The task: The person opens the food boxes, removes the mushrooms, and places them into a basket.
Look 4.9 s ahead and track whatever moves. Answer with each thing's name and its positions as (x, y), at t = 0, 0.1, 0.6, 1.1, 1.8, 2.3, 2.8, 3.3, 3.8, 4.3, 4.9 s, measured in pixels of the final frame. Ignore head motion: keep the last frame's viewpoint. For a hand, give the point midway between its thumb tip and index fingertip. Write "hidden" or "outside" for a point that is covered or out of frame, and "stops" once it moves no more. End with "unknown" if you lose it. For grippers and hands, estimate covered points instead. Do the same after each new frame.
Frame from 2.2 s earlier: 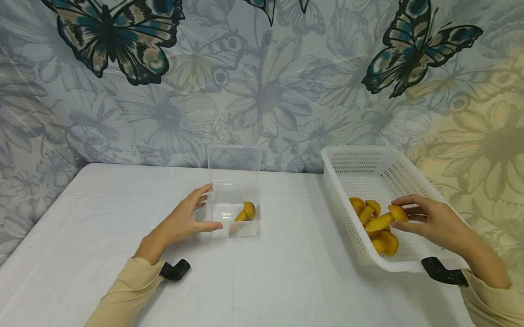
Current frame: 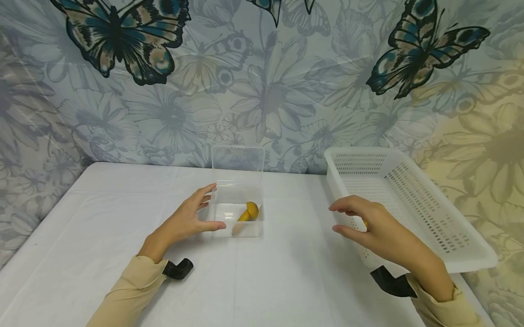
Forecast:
yellow mushroom: (248, 213) (248, 213) (248, 213) (248, 213) (248, 213) (248, 213) (248, 213) (248, 213) (244, 216) (239, 213) (245, 200)
right hand: (342, 221) (337, 221) (310, 218) (285, 213) (267, 208) (256, 206) (250, 210) (248, 213) (244, 221) (243, 218) (249, 205)

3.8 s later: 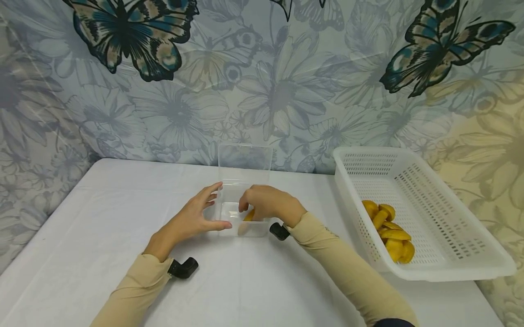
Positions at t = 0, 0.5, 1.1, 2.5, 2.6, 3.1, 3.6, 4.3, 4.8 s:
yellow mushroom: (250, 215) (245, 212) (252, 200) (322, 177) (330, 178) (361, 184) (381, 190) (386, 206) (383, 212)
right hand: (250, 220) (249, 217) (256, 205) (323, 181) (330, 181) (362, 187) (383, 194) (392, 211) (386, 215)

